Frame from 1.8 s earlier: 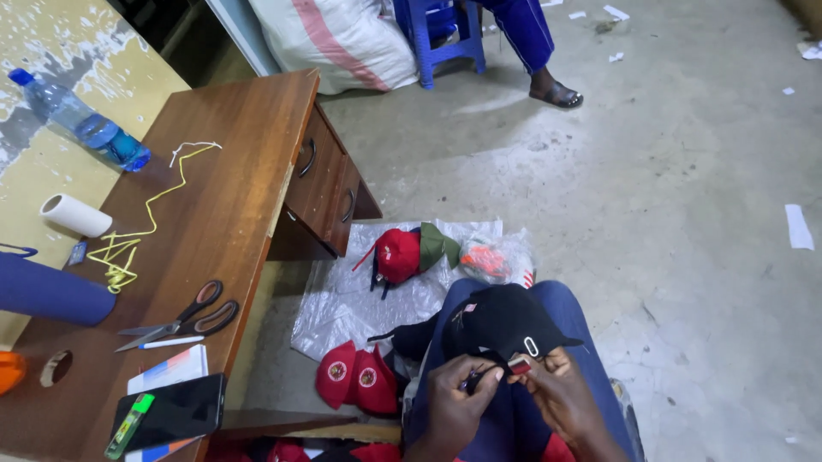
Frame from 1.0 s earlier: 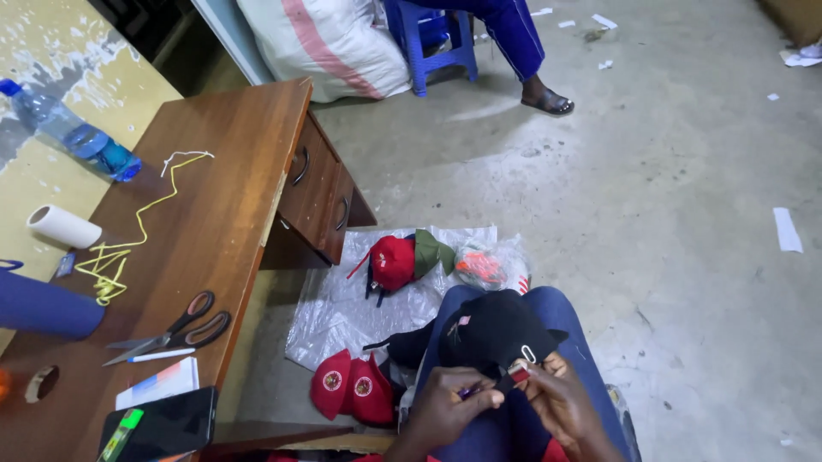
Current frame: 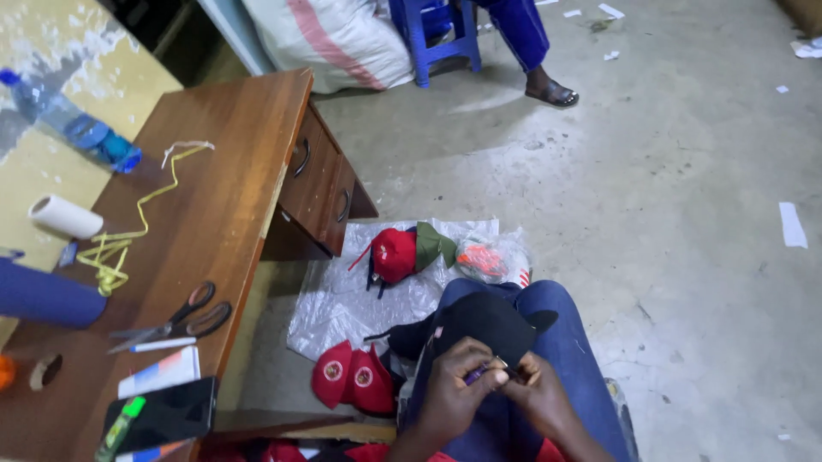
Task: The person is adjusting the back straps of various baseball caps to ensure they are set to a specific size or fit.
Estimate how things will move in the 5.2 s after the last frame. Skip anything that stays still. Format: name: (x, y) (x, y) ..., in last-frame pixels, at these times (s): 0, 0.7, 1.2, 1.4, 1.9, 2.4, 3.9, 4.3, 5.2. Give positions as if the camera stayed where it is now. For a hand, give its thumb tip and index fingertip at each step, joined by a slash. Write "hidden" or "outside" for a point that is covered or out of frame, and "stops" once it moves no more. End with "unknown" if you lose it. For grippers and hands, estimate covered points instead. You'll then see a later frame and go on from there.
black baseball cap with flag emblem: (488, 329) (487, 336) (489, 336) (493, 326) (490, 318) (490, 323) (397, 362) (391, 345) outside
small purple lighter: (475, 375) (449, 374) (458, 371) (448, 368) (470, 376) (483, 381) hidden hidden hidden
left hand: (504, 372)/(502, 372) (471, 377)/(463, 379) (481, 371)/(474, 378) (474, 363)/(472, 356) (474, 367)/(465, 336) (488, 376)/(488, 346) (423, 361)/(442, 340) (378, 405)/(390, 378) (285, 443)/(280, 452)
right hand: (490, 379)/(490, 361) (491, 387)/(489, 356) (491, 388)/(491, 372) (508, 367)/(505, 348) (509, 343)/(500, 331) (508, 353)/(512, 334) (439, 410)/(451, 408) (419, 400)/(414, 390) (451, 346)/(453, 327)

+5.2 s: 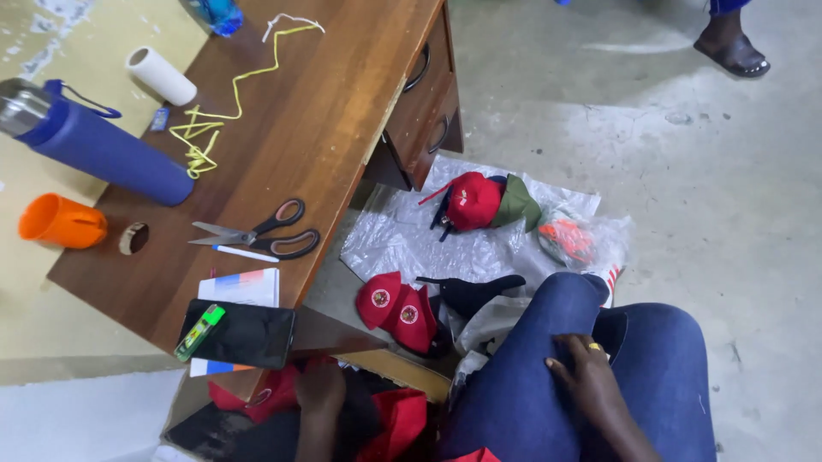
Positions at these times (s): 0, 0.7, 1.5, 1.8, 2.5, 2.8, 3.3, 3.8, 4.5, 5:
black baseball cap with flag emblem: (349, 411) (340, 384) stops
black baseball cap with flag emblem: (473, 295) (474, 298) (545, 272) (594, 387) (621, 411) (656, 413) outside outside outside outside
left hand: (338, 372)/(330, 376) (477, 285)/(480, 278) (559, 332)/(564, 330) outside outside outside/(625, 451) outside/(668, 451) outside/(671, 458) outside/(668, 453) outside/(672, 456)
right hand: (547, 361)/(555, 341) (543, 339)/(551, 346) (605, 344)/(597, 329) (709, 375)/(601, 364) (592, 400)/(587, 366) (703, 427)/(684, 390) outside/(685, 440) outside/(672, 437) outside/(685, 442) outside/(688, 442)

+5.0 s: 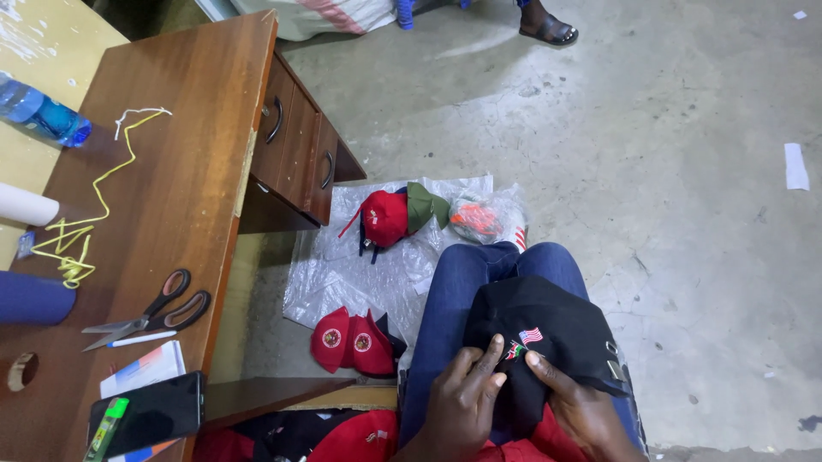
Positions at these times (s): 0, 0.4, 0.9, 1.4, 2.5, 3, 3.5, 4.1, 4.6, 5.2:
black baseball cap with flag emblem: (539, 343) (541, 342) (541, 342) (542, 343) (538, 342) (539, 342) (527, 335) (500, 311) (496, 295) (496, 297)
left hand: (499, 376)/(499, 338) (498, 384)/(504, 349) (498, 369)/(495, 339) (498, 365)/(496, 336) (496, 364)/(497, 337) (491, 362)/(496, 330) (429, 334)/(428, 300) (499, 376)/(481, 380) (505, 358)/(489, 348) (488, 354)/(486, 338)
right hand: (530, 355)/(525, 325) (533, 352)/(529, 325) (529, 353)/(527, 328) (530, 356)/(530, 326) (529, 358)/(528, 322) (528, 356)/(524, 322) (505, 370)/(504, 354) (561, 313)/(497, 330) (516, 319)/(505, 330) (510, 319)/(499, 346)

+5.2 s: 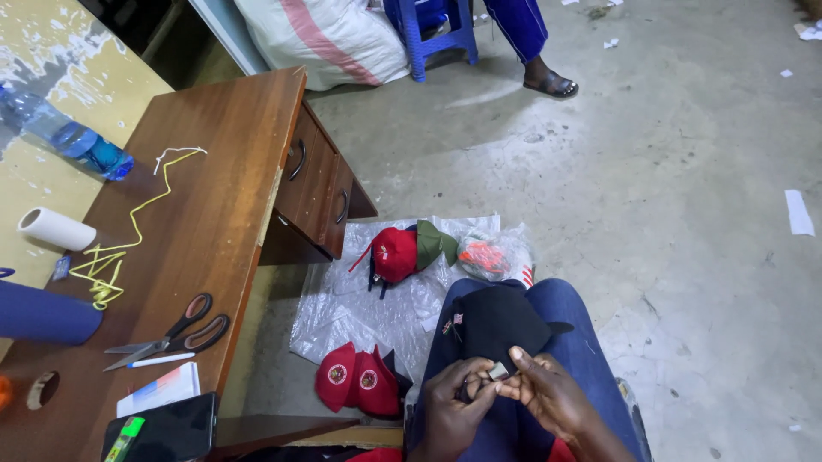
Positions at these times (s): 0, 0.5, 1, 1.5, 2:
left hand: (493, 382)/(491, 366) (491, 383)/(488, 365) (476, 399)/(487, 381) (487, 383)/(473, 405) (496, 378)/(481, 398)
right hand: (515, 350)/(504, 377) (502, 357)/(499, 367) (511, 358)/(508, 346) (514, 361)/(515, 355) (508, 361)/(504, 349)

